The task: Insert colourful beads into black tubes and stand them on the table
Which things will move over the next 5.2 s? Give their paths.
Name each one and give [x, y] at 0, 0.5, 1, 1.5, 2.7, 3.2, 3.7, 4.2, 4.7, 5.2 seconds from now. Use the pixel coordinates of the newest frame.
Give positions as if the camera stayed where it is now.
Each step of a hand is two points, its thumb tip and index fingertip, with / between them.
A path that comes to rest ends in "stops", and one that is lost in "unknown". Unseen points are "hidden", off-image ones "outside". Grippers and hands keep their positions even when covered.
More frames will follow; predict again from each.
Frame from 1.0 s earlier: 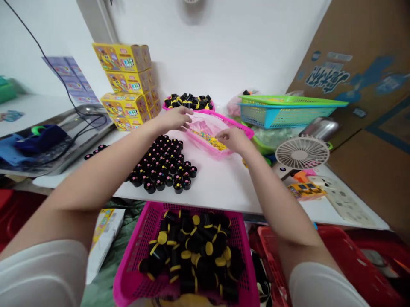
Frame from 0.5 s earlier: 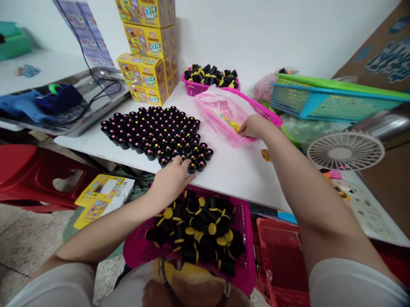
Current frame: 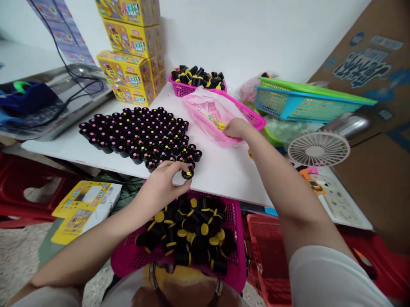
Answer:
black tube with beads: [188, 172] [173, 195] [173, 200] [160, 193] [114, 210] [126, 207] [126, 211] [126, 215] [129, 215] hidden
yellow flip cap: hidden [185, 199] [174, 198] [161, 191] [114, 208] [124, 206] [123, 210] [122, 215] [128, 213] hidden
left hand: [186, 181]/[187, 174] [180, 201]/[183, 180] [175, 203]/[171, 180] [163, 198]/[151, 180] [120, 213]/[93, 198] [123, 218]/[97, 197] unknown
right hand: [222, 133]/[223, 132] [191, 193]/[190, 184] [186, 198]/[184, 189] [246, 191]/[244, 187] [170, 216]/[167, 218] [170, 224]/[171, 225] [171, 225]/[161, 221] [171, 226]/[173, 226] [166, 226]/[166, 230] [218, 128]/[220, 121]

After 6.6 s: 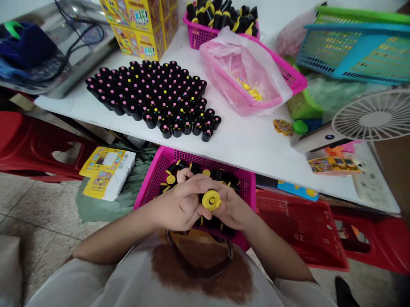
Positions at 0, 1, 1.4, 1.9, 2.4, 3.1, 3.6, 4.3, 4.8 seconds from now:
black tube with beads: [207, 135] [210, 133] [213, 136] [213, 161] [203, 184] [204, 198] [208, 197] hidden hidden
yellow flip cap: hidden hidden [261, 79] [230, 158] [208, 184] [199, 189] [210, 195] hidden hidden
black tube with beads: [197, 129] [197, 129] [197, 129] [197, 129] [197, 129] [197, 129] [197, 129] [203, 131] [208, 134]
left hand: [202, 206]/[216, 195] [208, 139]/[208, 132] [211, 142]/[211, 138] [216, 166]/[221, 156] [204, 192]/[204, 174] [204, 179]/[207, 173] [211, 205]/[209, 193] [199, 131]/[198, 123] [208, 139]/[208, 131]
right hand: [218, 210]/[201, 185] [250, 100]/[248, 98] [267, 79]/[256, 83] [227, 157]/[220, 153] [207, 182]/[206, 178] [206, 205]/[199, 182] [209, 198]/[199, 186] [227, 126]/[225, 111] [245, 98]/[249, 91]

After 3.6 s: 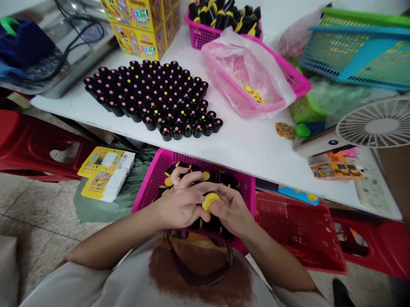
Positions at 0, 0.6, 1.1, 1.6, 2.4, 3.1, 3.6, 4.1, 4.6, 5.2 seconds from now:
black tube with beads: [198, 130] [204, 134] [209, 137] [210, 178] [212, 185] [201, 175] [201, 194] [207, 209] [211, 209] hidden
yellow flip cap: hidden hidden hidden hidden [251, 90] [203, 173] [203, 183] [211, 198] [215, 211] hidden
left hand: [212, 212]/[210, 198] [200, 133]/[199, 125] [209, 142]/[209, 134] [218, 183]/[219, 175] [218, 196]/[221, 167] [202, 185]/[202, 165] [198, 175]/[199, 165] [204, 187]/[209, 175] [207, 215]/[221, 207] [213, 142]/[216, 134]
right hand: [210, 206]/[199, 192] [229, 129]/[227, 113] [247, 99]/[251, 92] unknown

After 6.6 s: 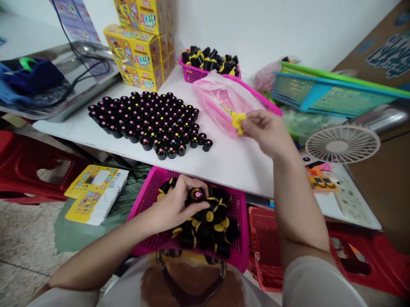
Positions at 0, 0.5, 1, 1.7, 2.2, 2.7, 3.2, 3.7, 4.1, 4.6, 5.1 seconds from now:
black tube with beads: [197, 195] [192, 196] [187, 193] [187, 198] [189, 199] [194, 217] [198, 216] hidden hidden hidden hidden
yellow flip cap: [238, 119] [199, 194] [191, 189] [193, 194] [195, 195] [197, 209] [202, 216] hidden hidden hidden hidden
yellow flip cap: [240, 123] [205, 191] [219, 162] [233, 147] [233, 147] [233, 147] [233, 147] [238, 145] [235, 144] [210, 173] [209, 173]
black tube with beads: [208, 145] [208, 145] [208, 145] [208, 145] [208, 145] [208, 145] [208, 145] [208, 145] [210, 148] [206, 173] [208, 177]
left hand: [204, 202]/[197, 190] [204, 204]/[192, 189] [191, 187]/[185, 179] [192, 190]/[189, 182] [194, 194]/[189, 187] [199, 195]/[195, 192] [200, 230]/[204, 211] [206, 189]/[207, 164] [207, 151]/[212, 147] [211, 180]/[212, 158] [211, 179]/[210, 176]
right hand: [236, 122]/[240, 122] [204, 201]/[210, 196] [218, 174]/[223, 167] [204, 207]/[196, 196] [204, 206]/[199, 195] [203, 215]/[196, 208] [200, 223]/[191, 203] [233, 148]/[233, 144] [235, 145]/[233, 146] [211, 166]/[211, 165] [210, 165]/[209, 171]

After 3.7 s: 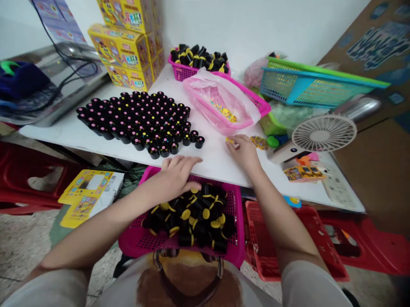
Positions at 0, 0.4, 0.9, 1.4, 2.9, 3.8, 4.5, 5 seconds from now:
yellow flip cap: [229, 141] [227, 140] [202, 168] [201, 169] [202, 166] hidden hidden hidden
black tube with beads: [200, 142] [202, 145] [199, 170] [202, 173] hidden hidden hidden hidden
black tube with beads: [193, 136] [193, 136] [193, 136] [193, 136] [193, 136] [194, 135] [203, 162] [200, 165]
yellow flip cap: hidden hidden hidden hidden hidden hidden [214, 161] [203, 164]
left hand: [200, 185]/[200, 161] [200, 149]/[204, 144] [205, 176]/[205, 155] [204, 175]/[203, 172] [202, 172]/[201, 170] [196, 142]/[194, 129] [203, 167]/[204, 161] [206, 171]/[203, 154]
right hand: [225, 144]/[225, 140] [227, 141]/[225, 142] [203, 162]/[203, 162] [202, 162]/[203, 167] [203, 177]/[197, 169] [218, 117]/[220, 113] [213, 168]/[211, 160] [213, 171]/[198, 157]

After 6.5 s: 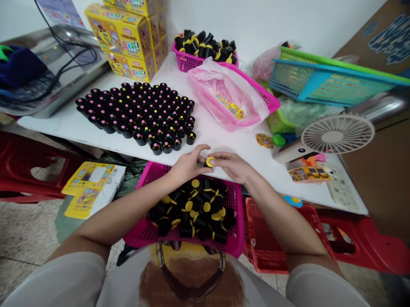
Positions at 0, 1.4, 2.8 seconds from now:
black tube with beads: [191, 138] [212, 160] [211, 159]
yellow flip cap: hidden [241, 97] [215, 157]
left hand: [212, 172]/[209, 151] [214, 168]/[214, 159] [217, 165]/[211, 159]
right hand: [210, 162]/[209, 157] [238, 95]/[238, 96] [220, 154]/[218, 155]

